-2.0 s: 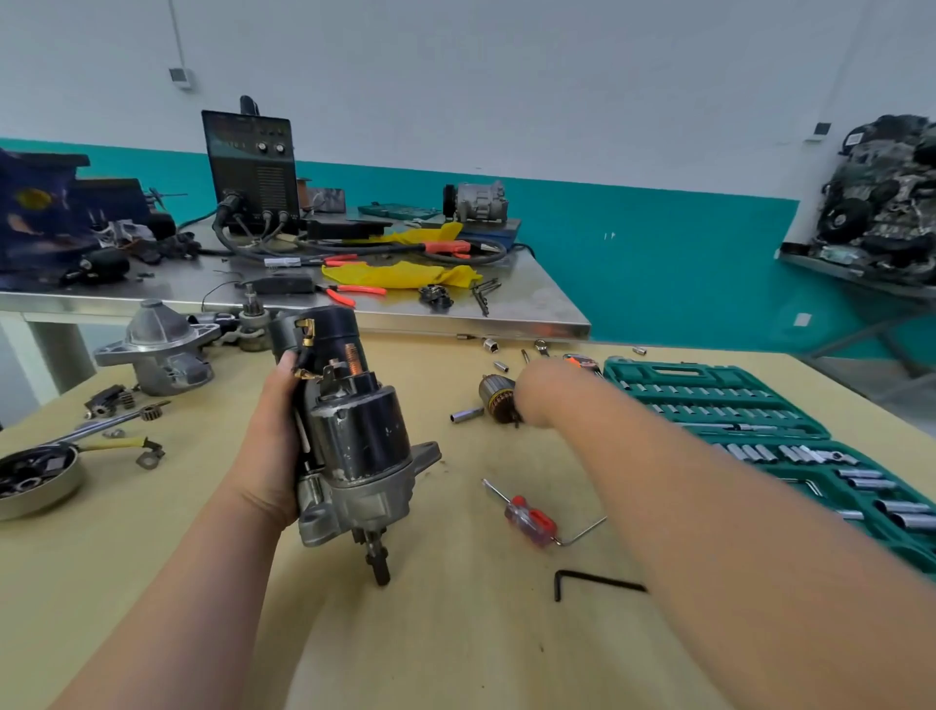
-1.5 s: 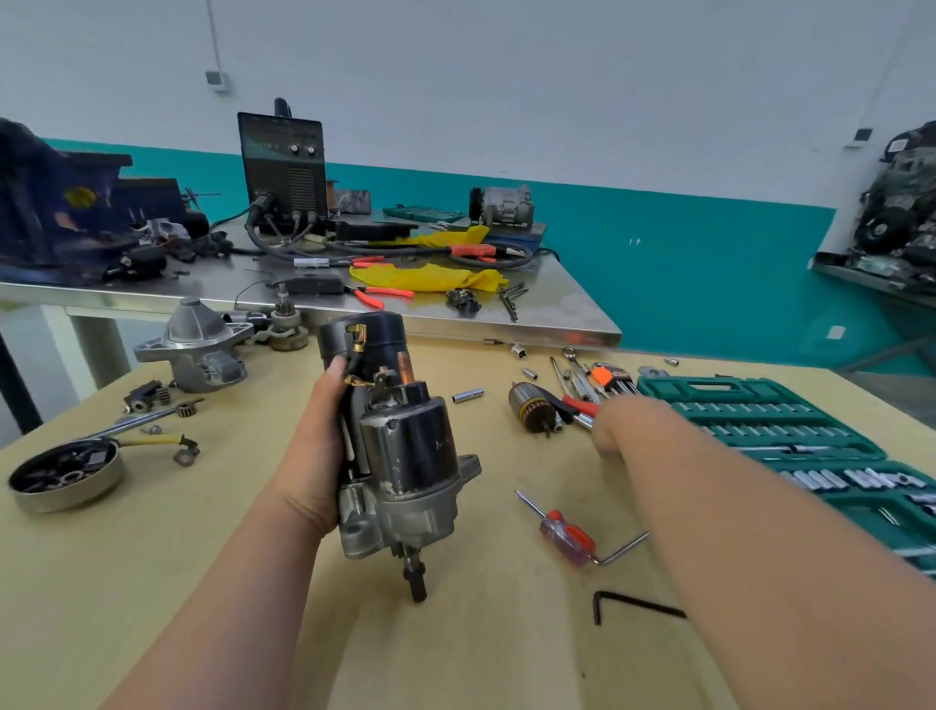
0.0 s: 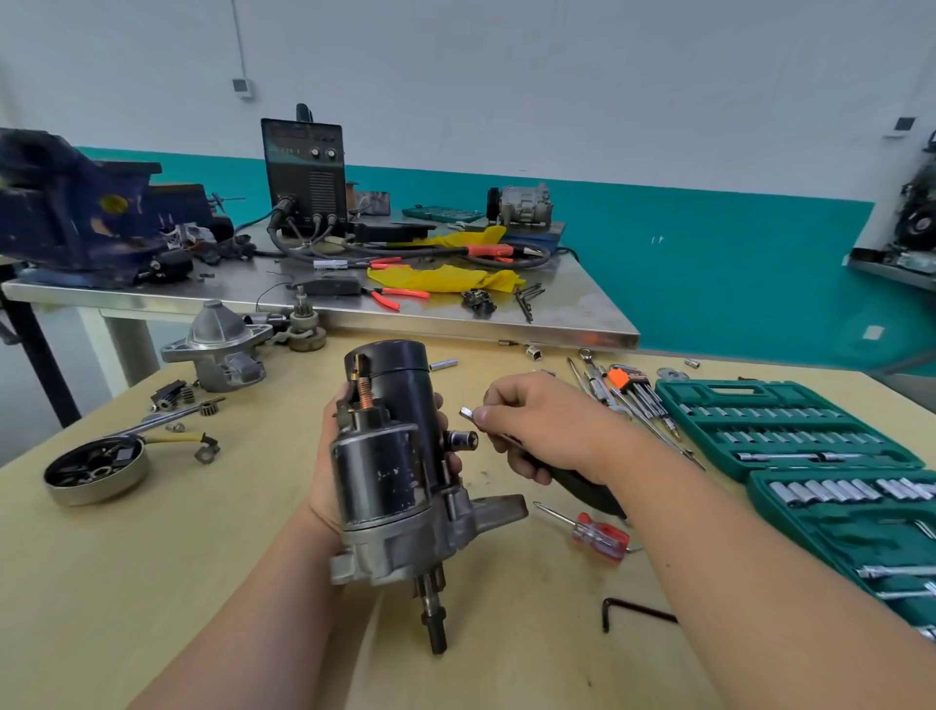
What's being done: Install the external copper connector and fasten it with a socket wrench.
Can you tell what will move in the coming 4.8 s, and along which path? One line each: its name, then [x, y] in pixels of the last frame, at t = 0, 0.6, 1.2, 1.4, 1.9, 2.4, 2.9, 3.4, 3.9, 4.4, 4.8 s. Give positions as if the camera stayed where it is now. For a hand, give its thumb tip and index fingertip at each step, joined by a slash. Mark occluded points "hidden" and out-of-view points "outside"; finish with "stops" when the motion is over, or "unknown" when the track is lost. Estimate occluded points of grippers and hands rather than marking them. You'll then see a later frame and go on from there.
black and silver starter motor: [411, 468] [395, 466] [405, 481] [417, 491] [419, 492] [421, 488] [348, 505] [356, 521] [352, 521] [353, 530] [354, 532]
black-handled socket driver: [563, 476] [573, 465] [590, 467] [612, 488] [586, 480] [570, 505] [653, 433] [592, 459] [584, 436] [581, 431] [562, 417]
green-handled ratchet wrench: hidden hidden [675, 541] [687, 554] [663, 531] [632, 494] [828, 544] [750, 554] [762, 519] [745, 487] [746, 465]
chrome deep socket: [459, 440] [450, 433] [460, 436] [474, 441] [475, 445] [475, 447] [508, 470] [454, 505] [447, 497] [449, 506] [444, 505]
right hand: [469, 410]/[490, 433] [470, 426]/[488, 447] [481, 436]/[493, 456] [489, 444]/[505, 467] [468, 412]/[473, 459] [600, 558]/[585, 526] [720, 397]/[729, 424] [643, 420]/[638, 447] [637, 380]/[648, 417] [628, 376]/[627, 407] [602, 371]/[600, 383]

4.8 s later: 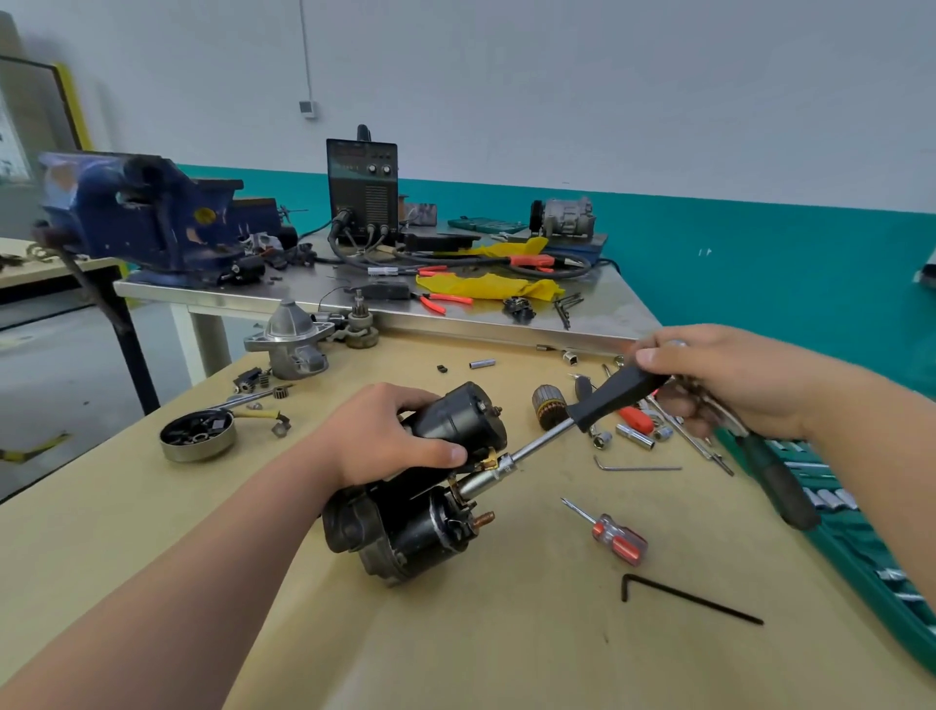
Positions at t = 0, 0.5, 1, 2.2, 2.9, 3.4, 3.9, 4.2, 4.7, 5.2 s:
black and silver starter motor: [409, 490] [408, 491] [415, 498] [384, 501] [369, 499] [364, 500] [355, 500] [353, 503] [351, 505] [346, 514]
black-handled socket driver: [591, 407] [592, 406] [593, 423] [566, 477] [552, 476] [555, 500] [539, 473] [546, 479] [539, 482] [536, 458]
green-handled ratchet wrench: [758, 454] [777, 457] [799, 479] [747, 588] [747, 575] [710, 561] [677, 549] [692, 581] hidden hidden
chrome deep socket: [484, 477] [485, 480] [504, 485] [458, 509] [452, 513] [439, 518] [422, 517] [424, 518] [412, 530] [411, 539]
left hand: [461, 453]/[459, 421] [459, 454]/[452, 425] [493, 487]/[469, 395] [459, 533]/[447, 416] [454, 513]/[433, 413] [451, 528]/[428, 412] [434, 471]/[409, 409] [441, 474]/[408, 414] [425, 471]/[405, 414] [412, 470]/[390, 410]
right hand: [628, 367]/[626, 378] [626, 367]/[617, 365] [618, 366]/[647, 409] [643, 468]/[664, 498] [619, 446]/[634, 489] [626, 500]/[639, 482] [616, 409]/[605, 460] [615, 431]/[608, 474] [625, 417]/[610, 468] [608, 385]/[614, 446]

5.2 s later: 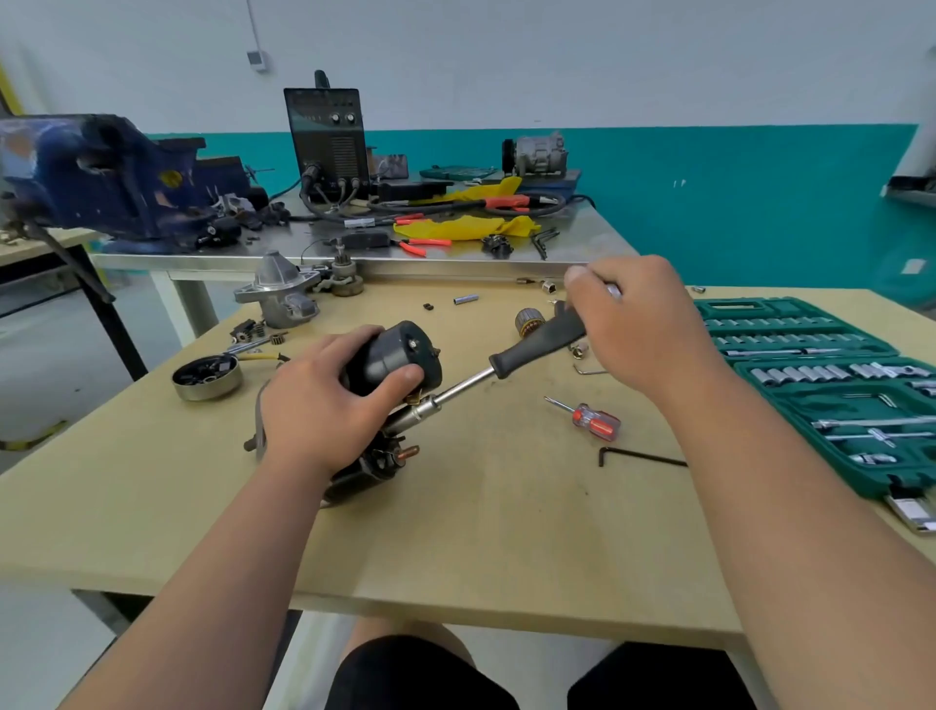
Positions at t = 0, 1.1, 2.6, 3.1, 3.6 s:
black and silver starter motor: [355, 416] [453, 399] stops
black-handled socket driver: [518, 354] [608, 345] [665, 364] stops
green-handled ratchet wrench: hidden [729, 434] [710, 374] stops
left hand: [409, 362]/[383, 322] [571, 347]/[545, 347] [463, 299]/[455, 299] [482, 302]/[472, 303] [602, 402]/[591, 387]
right hand: [570, 268]/[579, 321] [710, 337]/[678, 340] [610, 388]/[608, 379] unknown

